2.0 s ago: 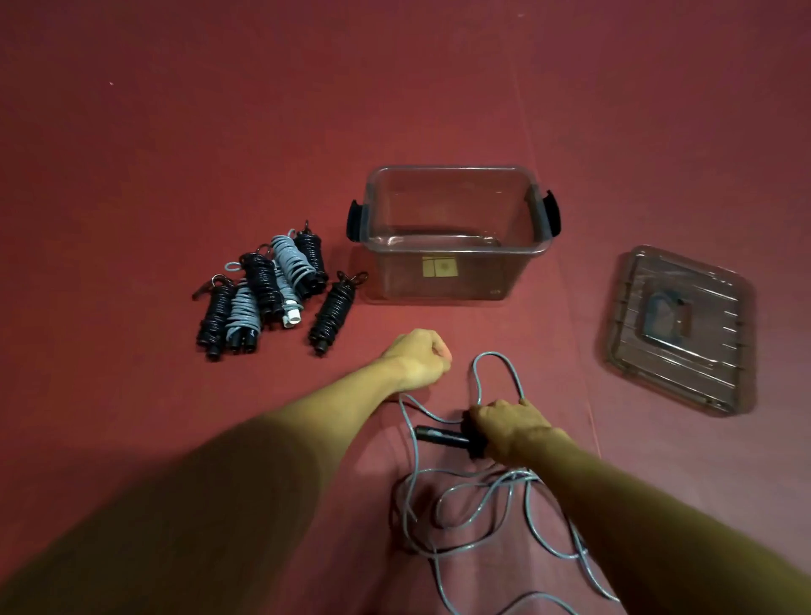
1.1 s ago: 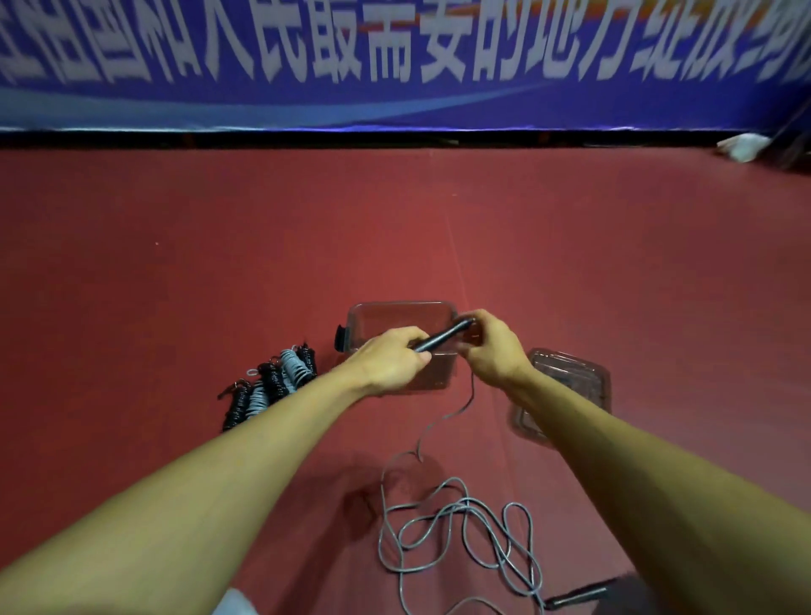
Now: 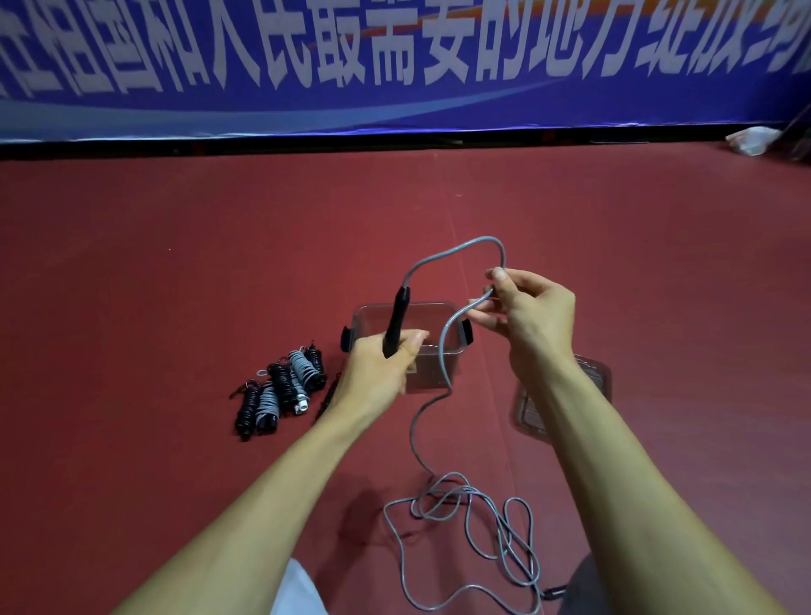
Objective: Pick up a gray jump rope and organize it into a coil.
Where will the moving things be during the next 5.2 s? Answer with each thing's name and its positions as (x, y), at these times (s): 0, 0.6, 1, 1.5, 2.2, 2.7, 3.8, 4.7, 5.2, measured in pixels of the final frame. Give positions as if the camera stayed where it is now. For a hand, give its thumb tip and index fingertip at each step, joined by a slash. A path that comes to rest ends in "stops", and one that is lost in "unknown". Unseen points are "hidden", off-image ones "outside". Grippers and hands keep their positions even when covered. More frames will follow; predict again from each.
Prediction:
gray jump rope with black handles: (424, 406) (465, 412) (447, 429) (467, 415) (486, 413) (424, 423) (475, 424) (394, 431) (402, 407)
left hand: (417, 331)/(428, 336) (433, 306)/(436, 312) (365, 300)/(371, 295) (428, 326)/(437, 328) (428, 308)/(438, 315) (351, 300)/(361, 302) (445, 344)/(453, 344) (353, 300)/(366, 300) (372, 300)/(389, 307)
right hand: (492, 274)/(484, 280) (488, 329)/(476, 305) (418, 378)/(423, 386) (461, 295)/(473, 303) (494, 313)/(482, 312) (426, 351)/(420, 351) (510, 281)/(499, 289) (397, 368)/(420, 375) (425, 335)/(442, 355)

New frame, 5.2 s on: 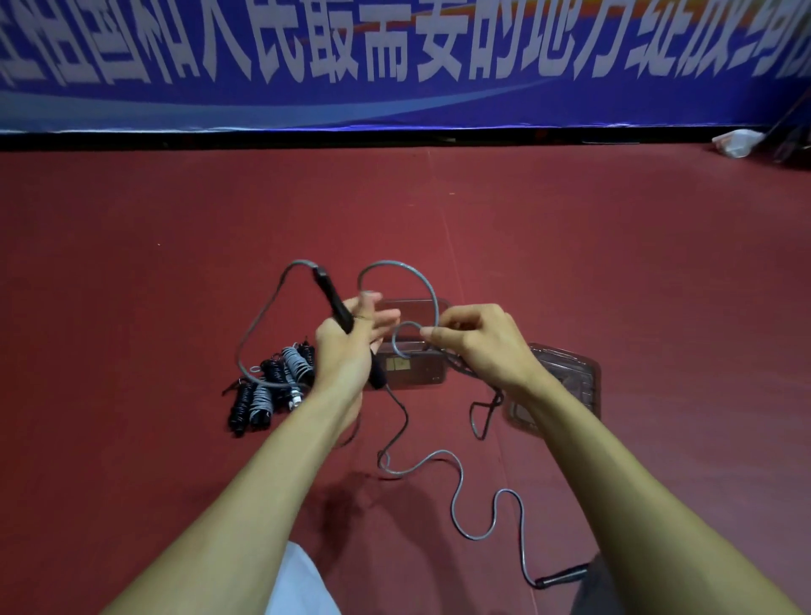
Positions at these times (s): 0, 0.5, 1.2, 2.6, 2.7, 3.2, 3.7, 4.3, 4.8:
gray jump rope with black handles: (399, 399) (458, 394) (450, 408) (425, 403) (432, 409) (458, 405) (442, 411) (444, 439) (481, 429)
left hand: (370, 295)/(386, 301) (429, 321)/(436, 323) (421, 366)/(446, 347) (414, 320)/(411, 337) (397, 322)/(393, 340) (399, 308)/(413, 317) (446, 319)/(463, 336) (411, 376)/(410, 392) (483, 356)/(488, 332)
right hand: (421, 329)/(438, 349) (459, 306)/(469, 323) (493, 305)/(485, 321) (555, 288)/(532, 307) (569, 287)/(547, 303) (500, 274)/(509, 296) (527, 272)/(518, 299) (587, 270)/(570, 289) (523, 271)/(515, 295)

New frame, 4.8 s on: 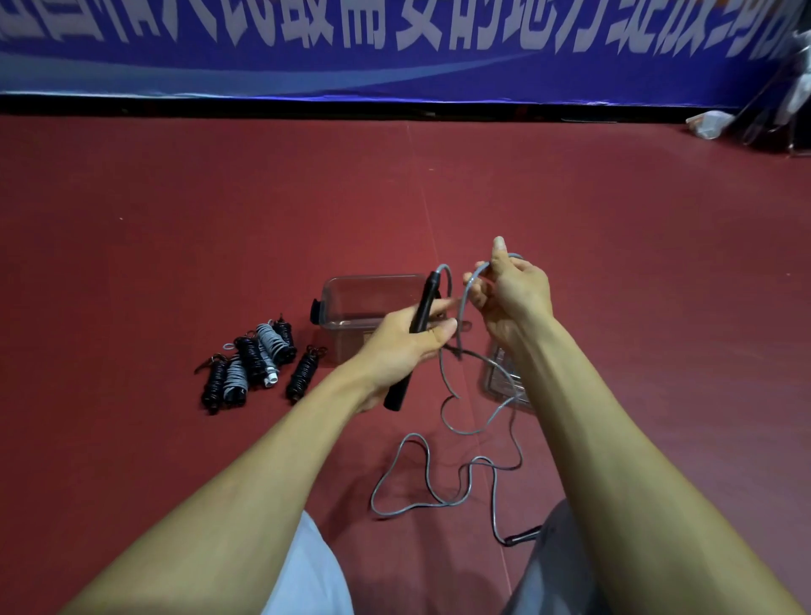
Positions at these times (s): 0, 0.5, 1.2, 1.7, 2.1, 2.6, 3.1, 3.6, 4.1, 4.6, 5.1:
gray jump rope with black handles: (452, 396) (426, 391) (398, 364) (413, 406) (445, 388) (402, 367) (437, 387) (441, 390) (398, 398) (432, 393) (437, 393)
left hand: (455, 324)/(461, 301) (416, 300)/(425, 308) (311, 278)/(319, 276) (393, 311)/(386, 314) (395, 356)/(387, 338) (361, 310)/(371, 319) (436, 335)/(442, 336) (434, 308)/(440, 309) (336, 272)/(338, 281) (428, 328)/(441, 336) (403, 288)/(410, 286)
right hand: (495, 240)/(488, 264) (477, 249)/(475, 255) (440, 329)/(417, 328) (411, 315)/(415, 323) (490, 254)/(481, 281) (474, 272)/(462, 289) (455, 284)/(452, 270) (463, 274)/(453, 301) (405, 329)/(400, 331) (467, 260)/(465, 266) (468, 260)/(455, 284)

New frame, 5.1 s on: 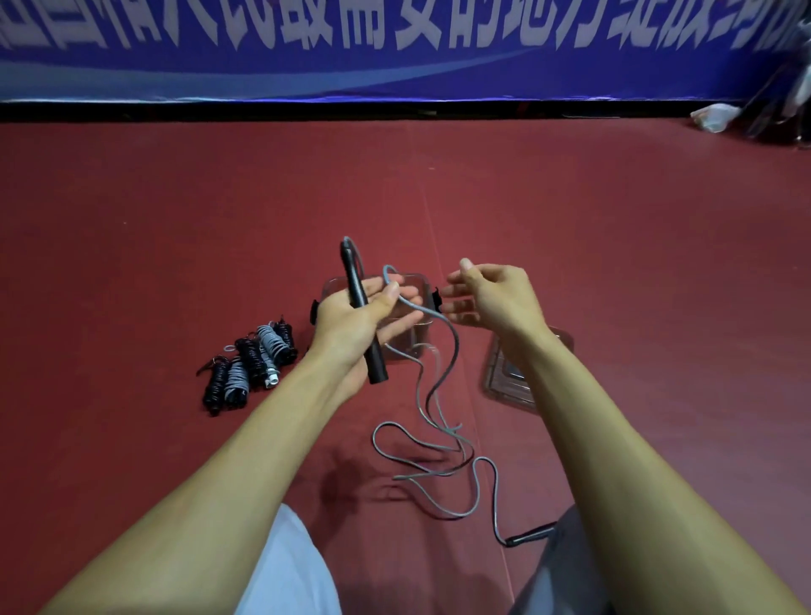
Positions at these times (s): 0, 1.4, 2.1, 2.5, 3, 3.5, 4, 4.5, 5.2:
gray jump rope with black handles: (431, 393) (438, 399) (369, 392) (391, 384) (423, 383) (370, 390) (398, 382) (435, 380) (379, 375)
left hand: (396, 288)/(403, 286) (427, 320)/(430, 321) (311, 280)/(314, 280) (396, 322)/(408, 321) (395, 313)/(404, 312) (339, 275)/(340, 276) (394, 331)/(405, 332) (439, 369)/(432, 366) (345, 276)/(348, 281)
right hand: (462, 259)/(449, 284) (470, 262)/(464, 269) (393, 316)/(393, 324) (440, 262)/(435, 269) (462, 250)/(449, 271) (393, 348)/(396, 349) (444, 290)/(423, 296) (479, 252)/(472, 255) (397, 341)/(406, 364)

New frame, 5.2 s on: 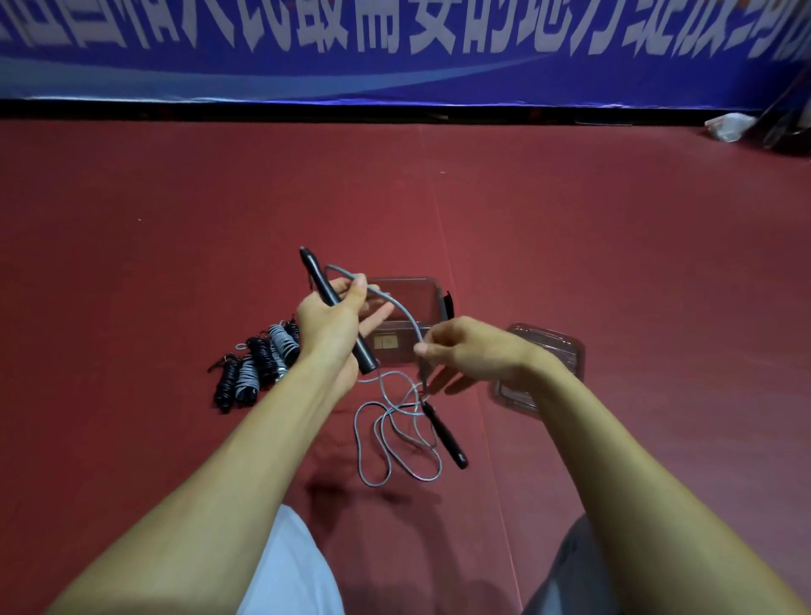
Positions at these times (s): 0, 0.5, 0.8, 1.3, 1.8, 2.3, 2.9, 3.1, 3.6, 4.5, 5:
gray jump rope with black handles: (395, 378) (391, 371) (421, 365) (420, 364) (422, 342) (428, 333) (429, 319) (413, 310) (352, 306) (441, 356) (449, 324)
left hand: (364, 279)/(367, 284) (383, 314)/(395, 304) (425, 370)/(456, 340) (442, 332)/(438, 342) (417, 340)/(420, 325) (438, 344)/(432, 336) (440, 315)/(400, 343) (428, 303)/(401, 341) (340, 248)/(353, 284) (436, 323)/(406, 382) (414, 303)/(441, 288)
right hand: (414, 344)/(422, 368) (456, 286)/(446, 290) (494, 266)/(490, 270) (507, 279)/(504, 281) (437, 271)/(451, 319) (448, 267)/(469, 304) (487, 240)/(494, 297) (469, 240)/(478, 305) (399, 354)/(424, 376) (436, 329)/(485, 328) (479, 277)/(488, 291)

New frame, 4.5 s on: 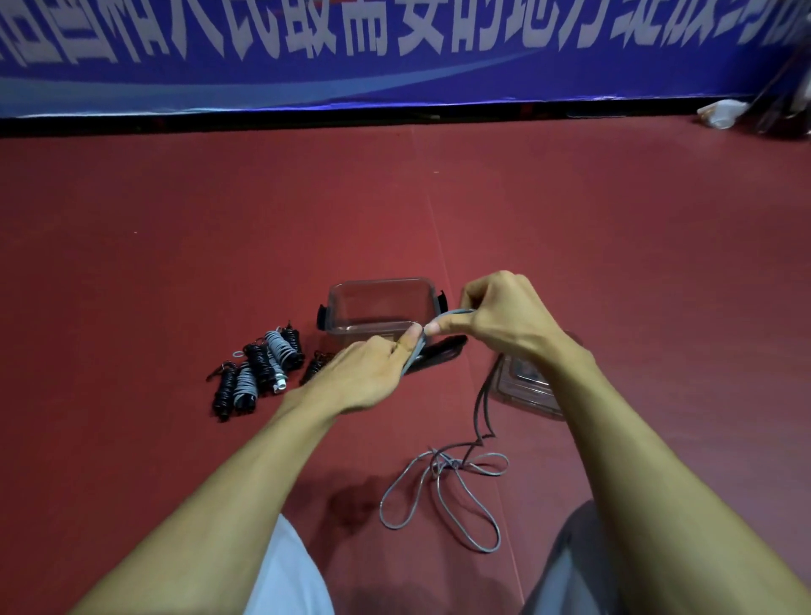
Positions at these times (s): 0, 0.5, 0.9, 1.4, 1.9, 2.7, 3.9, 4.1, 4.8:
gray jump rope with black handles: (428, 355) (434, 322) (385, 323) (405, 347) (443, 359) (384, 306) (435, 378) (446, 371) (378, 301)
left hand: (422, 322)/(395, 382) (397, 304)/(425, 288) (335, 297)/(361, 305) (395, 314)/(361, 369) (427, 386)/(399, 394) (360, 299)/(380, 270) (430, 397)/(402, 394) (430, 394)/(421, 389) (370, 300)/(373, 299)
right hand: (421, 328)/(471, 325) (463, 275)/(471, 288) (406, 343)/(419, 363) (422, 314)/(422, 325) (438, 315)/(448, 311) (420, 288)/(413, 321) (421, 350)/(446, 328) (437, 322)/(451, 326) (414, 344)/(452, 376)

